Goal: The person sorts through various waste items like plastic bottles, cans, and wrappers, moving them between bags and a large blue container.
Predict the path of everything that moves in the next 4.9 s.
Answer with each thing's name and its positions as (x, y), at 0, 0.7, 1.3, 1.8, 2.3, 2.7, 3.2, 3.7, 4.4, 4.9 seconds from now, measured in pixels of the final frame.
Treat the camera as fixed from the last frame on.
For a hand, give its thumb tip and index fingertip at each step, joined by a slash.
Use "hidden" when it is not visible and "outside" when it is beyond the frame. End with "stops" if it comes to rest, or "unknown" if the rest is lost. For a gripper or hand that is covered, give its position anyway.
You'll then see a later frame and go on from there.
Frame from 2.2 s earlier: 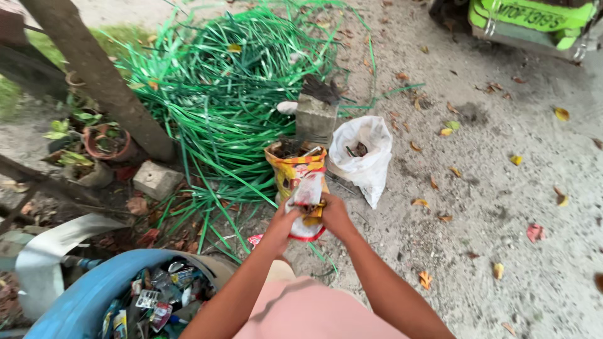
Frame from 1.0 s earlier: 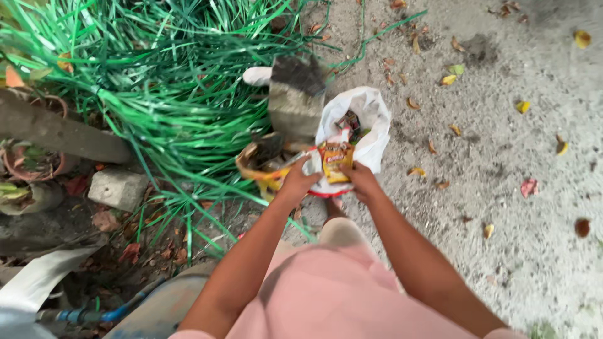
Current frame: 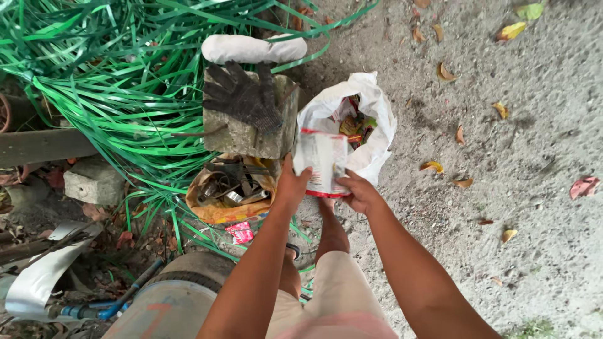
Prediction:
white plastic wrapper with red edges: (321, 164) (249, 217) stops
left hand: (309, 169)/(291, 154) (217, 276)/(218, 264) outside outside outside outside outside outside outside outside
right hand: (339, 177)/(337, 167) (374, 160)/(363, 152) outside outside outside outside outside outside outside outside/(154, 334)

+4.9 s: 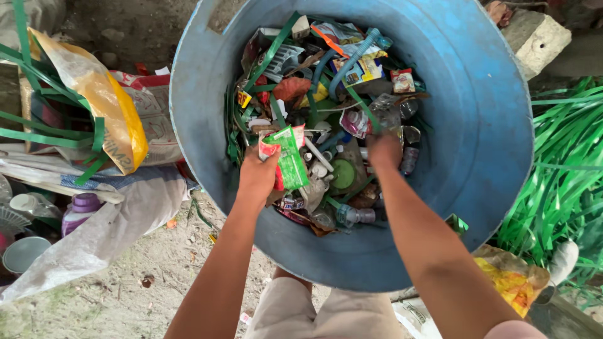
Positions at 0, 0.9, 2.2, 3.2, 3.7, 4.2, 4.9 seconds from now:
clear and red wrapper: (271, 158) (254, 173) (421, 246) (565, 278) (504, 310) (454, 301) (496, 311)
green wrapper: (289, 158) (277, 166) (486, 260) (527, 335) outside (483, 332) (514, 336)
pink and white sachet: (355, 122) (370, 127) outside outside outside outside (515, 333)
left hand: (278, 150)/(276, 145) (264, 167)/(259, 156) (467, 291)/(458, 271) outside outside/(571, 324) outside/(520, 316) outside/(549, 332)
right hand: (365, 141)/(376, 135) (370, 136)/(374, 119) (526, 333)/(524, 303) outside outside (501, 328)/(496, 318) (510, 329)/(498, 325)

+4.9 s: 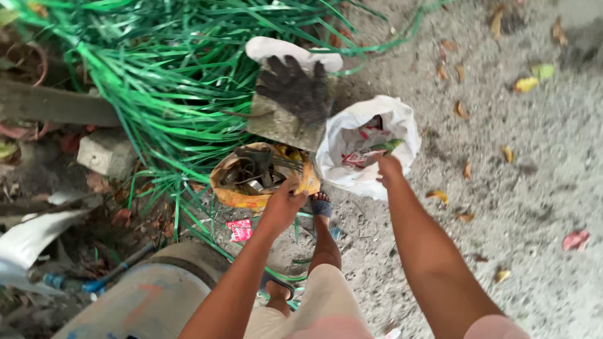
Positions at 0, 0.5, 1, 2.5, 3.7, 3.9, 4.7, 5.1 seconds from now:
left hand: (305, 194)/(298, 181) (208, 254)/(206, 239) outside outside outside outside outside outside
right hand: (373, 153)/(379, 154) (227, 234)/(224, 233) outside (102, 331)/(106, 315) outside outside outside outside

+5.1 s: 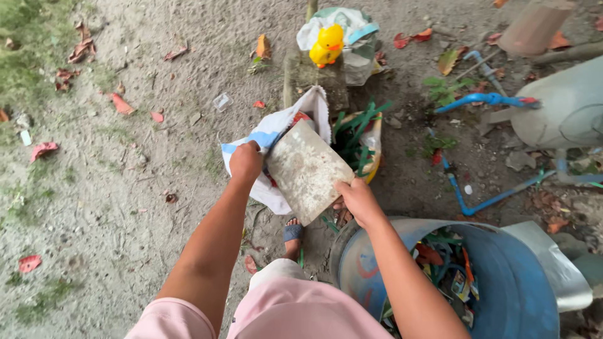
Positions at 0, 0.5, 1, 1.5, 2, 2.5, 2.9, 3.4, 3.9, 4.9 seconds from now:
dirty beige flat board: (308, 171) (300, 159) (303, 144) (299, 141) (269, 121) stops
crushed red can: hidden hidden hidden hidden hidden (404, 322) (404, 322) (404, 322) (404, 322) (446, 300)
white and pink plastic bottle: (426, 319) (426, 319) (426, 319) (426, 319) (426, 319) (426, 319) (426, 319) (426, 319) (418, 316) (490, 307)
left hand: (259, 153)/(257, 148) (261, 155)/(256, 149) (264, 154)/(260, 148) (270, 153)/(266, 148) (304, 147)/(302, 141) (413, 257)/(424, 251) (416, 303)/(418, 298) (422, 306)/(419, 299) (426, 312)/(426, 303) (485, 336)/(474, 319)
right hand: (337, 183)/(332, 183) (321, 149)/(315, 144) (321, 126)/(328, 116) (315, 119)/(314, 117) (331, 130)/(345, 127) (417, 263)/(407, 257) (411, 330)/(406, 325) outside/(435, 333) (408, 333)/(421, 333) (461, 338)/(455, 329)

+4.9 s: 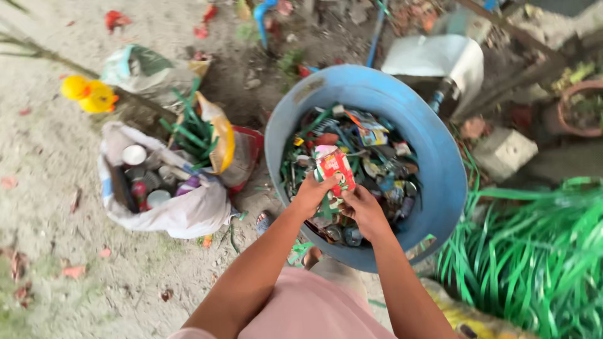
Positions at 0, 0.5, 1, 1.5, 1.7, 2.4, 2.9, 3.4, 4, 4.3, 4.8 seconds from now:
crushed red can: (336, 173) (264, 171) (186, 191) (140, 197) (144, 206) (149, 219) stops
white and pink plastic bottle: (325, 153) (243, 159) (152, 214) (130, 220) (126, 216) (121, 203) (137, 223) stops
short green strap piece: (318, 179) (256, 211) (140, 227) (122, 235) (122, 232) (117, 223) hidden hidden hidden hidden hidden
left hand: (338, 175)/(337, 170) (252, 181)/(251, 175) (150, 225)/(143, 222) (132, 233)/(119, 234) (127, 227)/(131, 236) (127, 217)/(128, 222) (142, 210)/(152, 208) (259, 195)/(259, 183) (327, 234)/(329, 214) (324, 229)/(329, 208) (312, 226)/(318, 203)
right hand: (346, 192)/(343, 188) (270, 195)/(268, 189) (190, 204)/(197, 189) (146, 208)/(146, 189) (148, 211)/(147, 200) (161, 206)/(167, 186) (238, 179)/(248, 170) (358, 237)/(358, 238) (366, 252)/(374, 243) (371, 250)/(379, 240) (353, 249)/(359, 242)

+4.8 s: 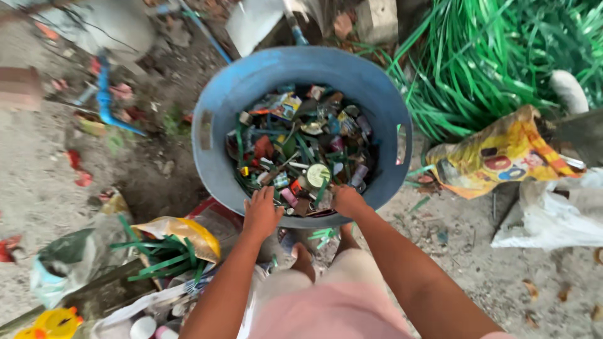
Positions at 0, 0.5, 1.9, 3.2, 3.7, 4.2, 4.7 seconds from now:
round green plastic jar: (318, 177) (318, 177) (301, 205) (268, 160) (264, 158) (249, 150) (171, 212)
pale green round lid: (318, 175) (318, 175) (301, 201) (264, 169) (258, 166) (242, 164) (132, 253)
left hand: (282, 209)/(271, 187) (255, 202)/(240, 190) (298, 202)/(284, 190) (264, 166)/(254, 157) (257, 162)/(246, 159) (235, 157)/(225, 153) (121, 270)/(106, 256)
right hand: (334, 202)/(334, 193) (328, 204)/(325, 189) (307, 200)/(310, 193) (281, 163)/(276, 166) (275, 142)/(273, 136) (257, 146)/(256, 140) (168, 209)/(170, 199)

